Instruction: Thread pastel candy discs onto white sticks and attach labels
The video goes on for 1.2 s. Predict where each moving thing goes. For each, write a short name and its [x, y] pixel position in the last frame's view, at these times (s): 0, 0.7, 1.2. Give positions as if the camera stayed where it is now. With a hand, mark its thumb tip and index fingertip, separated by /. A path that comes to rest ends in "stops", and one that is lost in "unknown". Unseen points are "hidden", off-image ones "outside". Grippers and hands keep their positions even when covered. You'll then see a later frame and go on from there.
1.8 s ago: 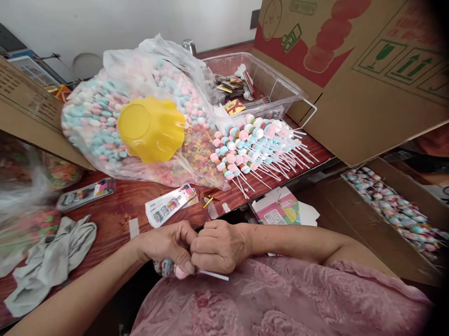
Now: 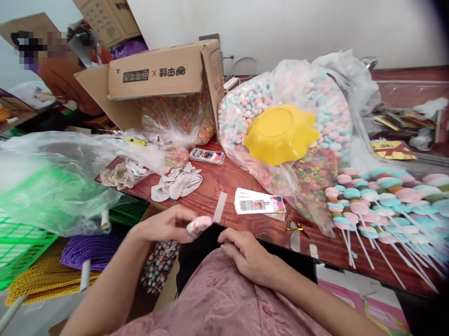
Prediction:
left hand: [206, 241]/[204, 234] [257, 207]/[260, 209] [258, 207]/[261, 210]
right hand: [230, 241]/[229, 247] [390, 245]/[379, 242] [442, 222]/[437, 230]

